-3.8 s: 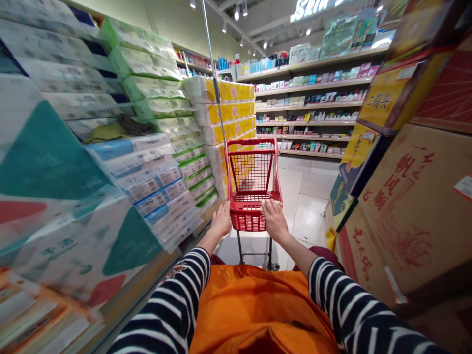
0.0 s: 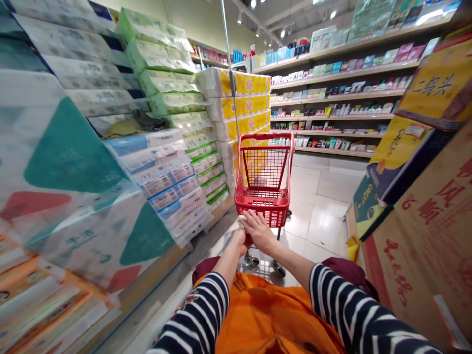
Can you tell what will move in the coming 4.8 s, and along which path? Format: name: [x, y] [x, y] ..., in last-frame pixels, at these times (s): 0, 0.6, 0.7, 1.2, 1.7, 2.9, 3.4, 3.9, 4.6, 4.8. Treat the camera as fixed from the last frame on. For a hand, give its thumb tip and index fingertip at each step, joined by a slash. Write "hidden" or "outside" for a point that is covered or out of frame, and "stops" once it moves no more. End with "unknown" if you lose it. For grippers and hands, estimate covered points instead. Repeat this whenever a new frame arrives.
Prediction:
small white cleaning cloth: [242, 219] [247, 208] [249, 211] [261, 211] [274, 204] [238, 205] [243, 210] [256, 210] [280, 199] [270, 203]
left hand: [251, 225]/[252, 226] [245, 233]/[244, 223] [245, 235]/[245, 222] [252, 234]/[254, 219] [261, 232]/[262, 214] [240, 232]/[240, 214] [239, 229]/[240, 212] [249, 228]/[249, 210] [246, 217]/[248, 201] [249, 219]/[250, 206]
right hand: [248, 230]/[240, 220] [254, 219]/[244, 215] [254, 223]/[245, 218] [267, 224]/[258, 217] [278, 218]/[270, 209] [244, 218]/[236, 211] [247, 223]/[240, 217] [263, 225]/[255, 219] [277, 210]/[272, 200] [266, 218]/[263, 205]

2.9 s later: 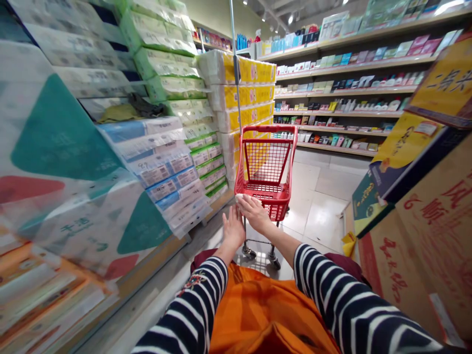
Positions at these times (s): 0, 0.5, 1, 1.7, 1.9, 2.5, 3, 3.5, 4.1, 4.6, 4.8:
red shopping cart: [265, 181] [266, 181] [265, 180] [267, 181] [266, 184] [278, 188] [265, 184] [253, 187] stops
small white cleaning cloth: [239, 199] [243, 204] [257, 204] [281, 194] [272, 198] [308, 204] [299, 203] [301, 201] [316, 197] [296, 186] [317, 193]
left hand: [240, 226]/[240, 208] [239, 223]/[240, 206] [249, 222]/[250, 205] [246, 211]/[248, 196] [250, 214]/[251, 201] [285, 225]/[284, 217] [291, 211]/[288, 212] [274, 202]/[272, 197] [268, 195]/[270, 186] [264, 196]/[266, 183] [253, 200]/[255, 183]
right hand: [245, 212]/[236, 205] [248, 217]/[240, 211] [263, 220]/[255, 213] [279, 206]/[274, 195] [267, 213]/[264, 200] [309, 215]/[301, 201] [303, 207]/[293, 207] [302, 205]/[292, 201] [318, 204]/[309, 197] [299, 199]/[293, 187] [316, 201]/[311, 190]

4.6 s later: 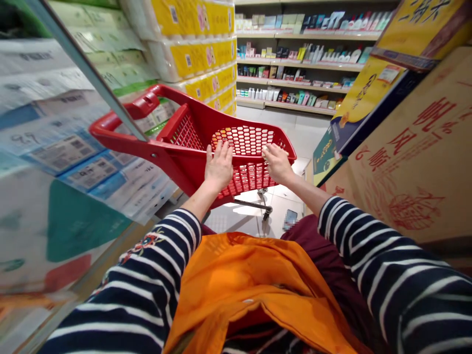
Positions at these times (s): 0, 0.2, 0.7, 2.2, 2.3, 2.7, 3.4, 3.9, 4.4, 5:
red shopping cart: [218, 149] [218, 154] [225, 154] [229, 160] [231, 160] [235, 157] [239, 154] [237, 155] [237, 155] [228, 156]
small white cleaning cloth: [266, 149] [287, 155] [281, 153] [214, 151] [215, 149] [235, 150] [221, 142] [245, 147] [228, 143] [247, 158]
left hand: [232, 165]/[233, 149] [220, 172]/[220, 151] [216, 174]/[218, 154] [198, 171]/[199, 148] [196, 170]/[197, 147] [158, 156]/[148, 129] [174, 159]/[164, 131] [200, 166]/[200, 142] [234, 158]/[235, 143] [242, 160]/[242, 150]
right hand: [270, 163]/[263, 151] [286, 164]/[281, 152] [281, 166]/[276, 153] [223, 165]/[214, 148] [224, 163]/[213, 146] [241, 161]/[232, 146] [224, 157]/[215, 139] [247, 163]/[239, 145] unknown

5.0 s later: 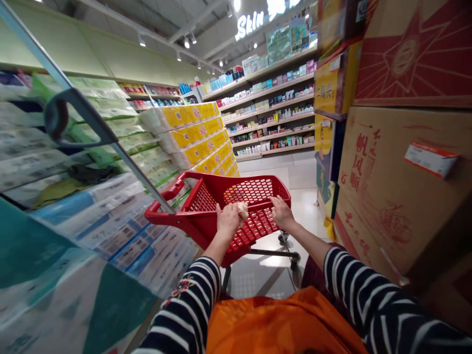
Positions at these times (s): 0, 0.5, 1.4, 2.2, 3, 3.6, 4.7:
red shopping cart: [229, 211] [221, 217] stops
small white cleaning cloth: [243, 209] [262, 216] [247, 220] [239, 222] [208, 219] [216, 220] [262, 219]
left hand: [238, 212]/[238, 204] [256, 220]/[259, 210] [244, 226]/[244, 212] [233, 228]/[236, 215] [205, 224]/[205, 214] [213, 225]/[213, 213] [257, 225]/[259, 213]
right hand: [274, 210]/[268, 198] [281, 221]/[278, 205] [268, 227]/[262, 211] [271, 228]/[264, 212] [274, 227]/[265, 211] [275, 227]/[266, 211] [278, 226]/[273, 210]

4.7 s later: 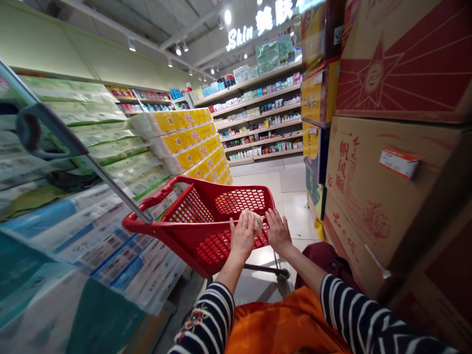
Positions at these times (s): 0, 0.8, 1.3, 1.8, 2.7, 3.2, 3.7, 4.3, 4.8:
red shopping cart: [212, 223] [214, 223] [213, 222] [213, 221] [221, 220] [223, 219] [225, 219] [235, 222] [237, 222]
small white cleaning cloth: [256, 222] [247, 222] [234, 224] [221, 224] [198, 221] [205, 223] [200, 223] [194, 223] [133, 174]
left hand: [252, 228]/[253, 216] [245, 228]/[247, 215] [228, 228]/[230, 217] [217, 227]/[219, 218] [194, 223]/[199, 217] [201, 227]/[205, 220] unknown
right hand: [272, 228]/[266, 213] [263, 231]/[255, 215] [248, 238]/[237, 221] [248, 240]/[238, 224] [249, 233]/[243, 217] [239, 236]/[232, 221] [247, 234]/[238, 219] [236, 231]/[228, 215] [214, 231]/[201, 217]

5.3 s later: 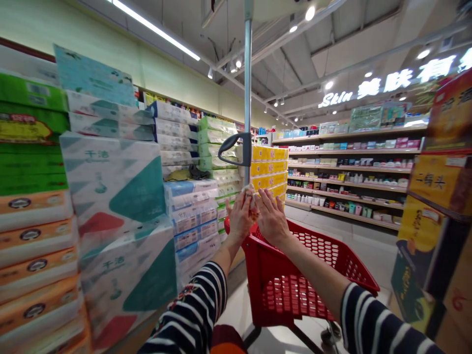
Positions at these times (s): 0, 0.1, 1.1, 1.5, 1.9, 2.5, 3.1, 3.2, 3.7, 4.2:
red shopping cart: [299, 270] [297, 270] [289, 261] [292, 260] [289, 253] [287, 252] [284, 253] stops
small white cleaning cloth: [251, 199] [249, 197] [242, 222] [253, 231] [260, 265] [265, 262] [279, 256] [280, 260] [290, 267] [296, 291]
left hand: [252, 207]/[251, 194] [248, 206]/[248, 193] [240, 229]/[242, 219] [248, 237]/[253, 233] [253, 272]/[260, 269] [257, 270]/[266, 269] [273, 264]/[280, 260] [273, 269]/[280, 265] [282, 282]/[289, 275] [287, 297]/[298, 292]
right hand: [261, 215]/[253, 194] [260, 215]/[251, 196] [259, 227]/[250, 209] [268, 233]/[261, 216] [283, 263]/[275, 243] [293, 282]/[286, 259] [303, 293]/[295, 270] [304, 294]/[297, 271] [312, 308]/[304, 280] [318, 316]/[310, 287]

